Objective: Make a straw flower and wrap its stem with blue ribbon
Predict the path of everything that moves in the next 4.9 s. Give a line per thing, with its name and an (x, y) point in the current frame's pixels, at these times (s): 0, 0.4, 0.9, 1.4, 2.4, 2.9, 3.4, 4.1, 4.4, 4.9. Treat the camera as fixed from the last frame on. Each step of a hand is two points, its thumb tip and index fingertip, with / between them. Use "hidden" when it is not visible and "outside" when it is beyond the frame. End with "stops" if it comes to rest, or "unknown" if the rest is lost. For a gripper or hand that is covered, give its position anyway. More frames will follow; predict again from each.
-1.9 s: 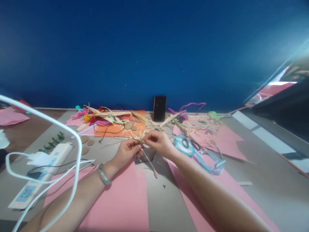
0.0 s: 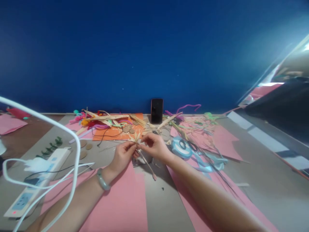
right hand: (138, 145)/(142, 144) (137, 145)/(138, 144) (138, 144)/(138, 144) (138, 144)/(138, 145) (144, 140)/(142, 142) (141, 140)/(142, 143) (141, 139)/(142, 144) (140, 139)/(142, 144) (140, 147)/(138, 141) (137, 148)/(138, 146)

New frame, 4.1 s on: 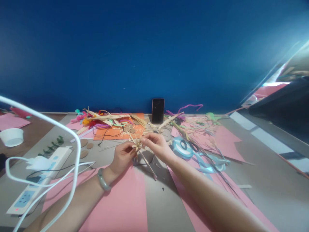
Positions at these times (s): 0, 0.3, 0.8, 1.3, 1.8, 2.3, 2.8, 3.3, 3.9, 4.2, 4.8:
right hand: (141, 139)/(142, 144) (140, 147)/(138, 141) (137, 147)/(139, 146) (136, 147)/(139, 147) (136, 146)/(138, 147) (136, 146)/(139, 148) (136, 147)/(139, 148) (137, 146)/(139, 146) stops

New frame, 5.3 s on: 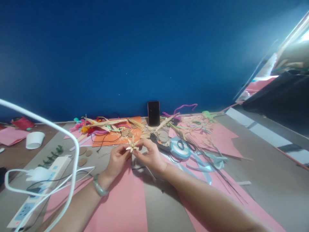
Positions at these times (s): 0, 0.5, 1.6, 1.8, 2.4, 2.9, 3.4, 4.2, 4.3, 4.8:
length of light blue ribbon: (206, 167) (206, 167) (206, 167) (206, 167) (206, 167) (206, 167) (206, 167) (206, 167) (206, 167) (200, 177)
right hand: (133, 150)/(135, 149) (133, 150)/(136, 149) (134, 150)/(137, 151) (135, 150)/(136, 151) (134, 150)/(136, 150) (134, 151)/(136, 149) (137, 151)/(137, 149) (174, 109)/(180, 113) (181, 118)/(191, 122) (196, 170)/(200, 173)

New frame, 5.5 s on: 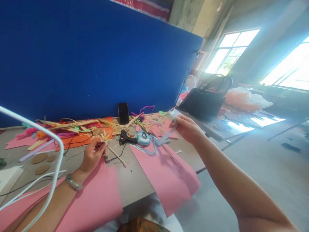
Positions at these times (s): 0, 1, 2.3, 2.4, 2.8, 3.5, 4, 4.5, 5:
straw flower with stem: (108, 146) (108, 145) (108, 144) (108, 145) (108, 145) (108, 145) (107, 146) (105, 145) (102, 140)
length of light blue ribbon: (162, 140) (180, 138) (162, 161) (161, 161) (162, 173) (163, 164) (153, 143) (129, 191) (129, 174)
left hand: (106, 144)/(105, 144) (106, 144)/(104, 144) (106, 143)/(104, 144) (106, 143)/(104, 144) (106, 144)/(104, 144) (106, 143)/(104, 144) (106, 143)/(104, 144) (105, 140)/(104, 143) (101, 137)/(100, 139)
right hand: (175, 117)/(174, 121) (262, 94)/(259, 112) (169, 130)/(174, 135) (163, 131)/(170, 136) (154, 149)/(160, 150) (159, 144)/(158, 146) (154, 132)/(158, 135) (138, 155)/(140, 156) (113, 136)/(115, 146)

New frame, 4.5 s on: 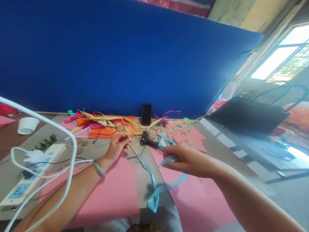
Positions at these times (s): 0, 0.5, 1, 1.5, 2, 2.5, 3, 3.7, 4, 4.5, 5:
straw flower with stem: (130, 142) (128, 138) (133, 140) (135, 141) (136, 143) (136, 144) (136, 143) (134, 143) (133, 142) (130, 139) (129, 138)
length of light blue ribbon: (154, 195) (152, 178) (152, 171) (154, 177) (153, 177) (153, 177) (153, 177) (154, 180) (153, 179) (148, 176) (138, 172)
left hand: (131, 138)/(129, 141) (128, 135)/(125, 136) (133, 140)/(132, 141) (134, 142)/(134, 144) (135, 143)/(131, 139) (136, 144)/(134, 144) (135, 144)/(133, 144) (133, 143)/(131, 141) (131, 140)/(129, 139) (128, 137)/(126, 137) (128, 137)/(126, 138)
right hand: (165, 161)/(167, 162) (139, 136)/(139, 145) (140, 137)/(140, 145) (140, 140)/(141, 144) (139, 142)/(139, 146) (138, 143)/(138, 146) (138, 143)/(138, 145) (138, 144)/(138, 147) (138, 145)/(137, 148) (138, 144)/(139, 142) (187, 120)/(186, 127)

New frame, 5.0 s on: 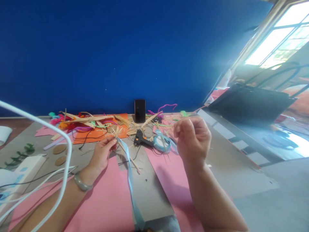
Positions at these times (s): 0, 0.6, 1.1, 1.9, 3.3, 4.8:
straw flower with stem: (119, 140) (119, 143) (120, 142) (122, 143) (122, 148) (120, 147)
length of light blue ribbon: (131, 180) (129, 179) (129, 174) (142, 170) (147, 174) (142, 173)
black hot glue gun: (143, 140) (140, 138) (139, 138) (144, 133) (132, 145) (133, 146)
right hand: (185, 118)/(183, 127) (146, 146)/(142, 139) (146, 141)/(144, 136) (139, 140)/(138, 140) (132, 147)/(136, 151) (135, 151)/(135, 149)

